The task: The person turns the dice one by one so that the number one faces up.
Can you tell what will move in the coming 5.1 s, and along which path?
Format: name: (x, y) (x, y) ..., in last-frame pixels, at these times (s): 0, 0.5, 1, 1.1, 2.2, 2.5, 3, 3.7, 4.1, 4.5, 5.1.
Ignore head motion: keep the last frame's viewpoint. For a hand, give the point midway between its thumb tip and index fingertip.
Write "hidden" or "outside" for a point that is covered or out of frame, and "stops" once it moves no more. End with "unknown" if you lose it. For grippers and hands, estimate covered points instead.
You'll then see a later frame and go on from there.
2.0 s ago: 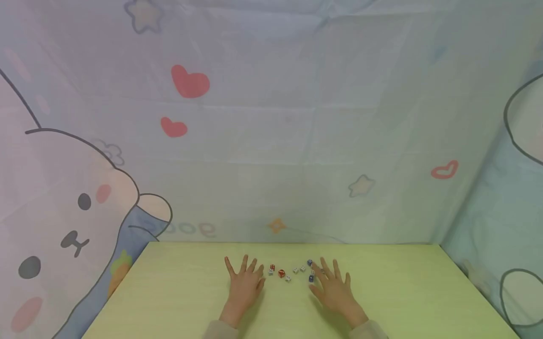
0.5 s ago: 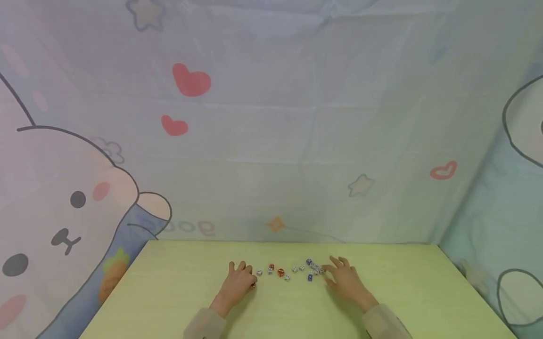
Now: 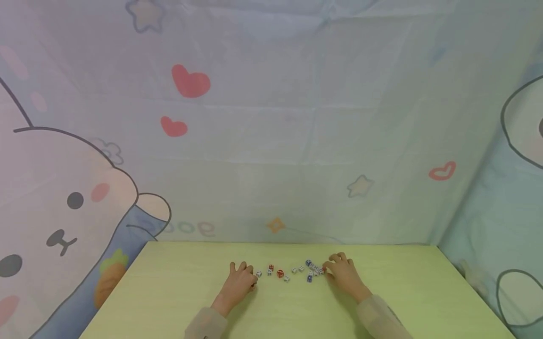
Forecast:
red die: hidden hidden (326, 273) (326, 273) (328, 282) (326, 287) stops
right hand: (320, 266) (319, 264) (321, 267) (322, 268) (322, 275) (321, 280) (316, 262) (316, 265) (317, 269) stops

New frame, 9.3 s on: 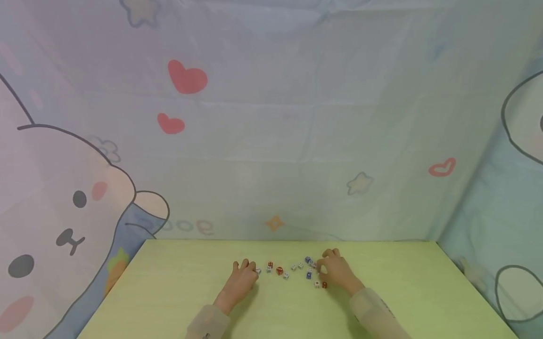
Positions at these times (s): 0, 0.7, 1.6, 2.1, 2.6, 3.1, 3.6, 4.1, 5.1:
white die: (318, 270) (323, 274) (331, 282) stops
right hand: (313, 266) (316, 267) (325, 275) (324, 277) (313, 266) (305, 267) (303, 270) (304, 275) (309, 258)

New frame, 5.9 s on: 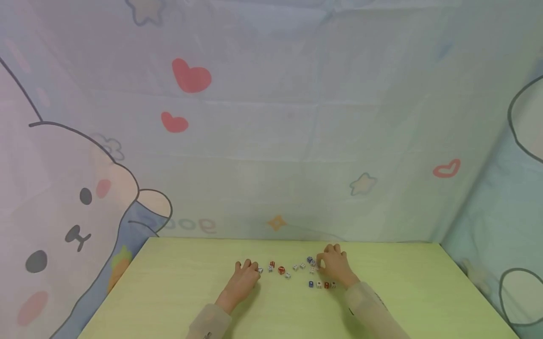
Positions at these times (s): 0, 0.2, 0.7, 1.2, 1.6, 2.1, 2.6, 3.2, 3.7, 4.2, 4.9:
white die: (319, 269) (319, 271) (320, 274) (320, 273) (320, 272) (319, 269) (304, 276) (304, 281) stops
right hand: (313, 262) (314, 265) (313, 270) (313, 266) (315, 267) (313, 264) (299, 271) (300, 275) (305, 263) (306, 262) (309, 266)

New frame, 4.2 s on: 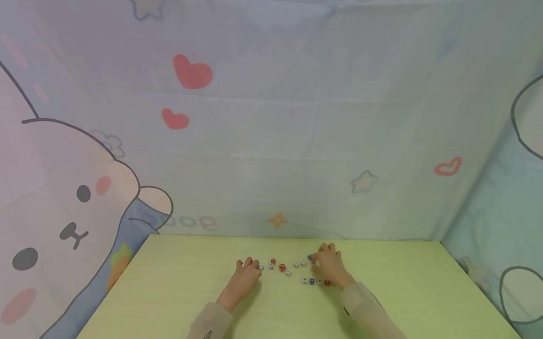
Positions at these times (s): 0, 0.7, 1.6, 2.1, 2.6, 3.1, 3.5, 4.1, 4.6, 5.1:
white die: hidden (314, 270) (315, 270) (316, 270) (327, 269) (341, 277) (341, 280) (341, 281) (341, 281) hidden
right hand: (307, 260) (310, 264) (308, 264) (309, 266) (322, 264) (334, 271) (333, 274) (328, 262) (312, 253) (307, 254)

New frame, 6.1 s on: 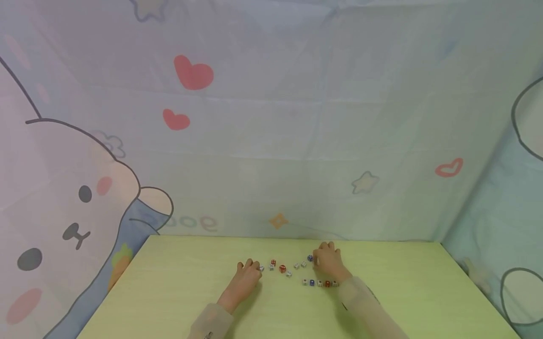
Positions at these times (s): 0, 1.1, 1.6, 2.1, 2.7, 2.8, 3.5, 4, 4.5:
white die: (316, 264) (316, 269) (314, 268) (307, 268) (297, 276) (296, 279) stops
blue die: (311, 258) (311, 258) (311, 258) (311, 258) (311, 258) (311, 258) (311, 258) (310, 258) (321, 264)
right hand: (310, 260) (312, 262) (309, 262) (301, 263) (293, 270) (293, 273) (301, 256) (305, 252) (313, 256)

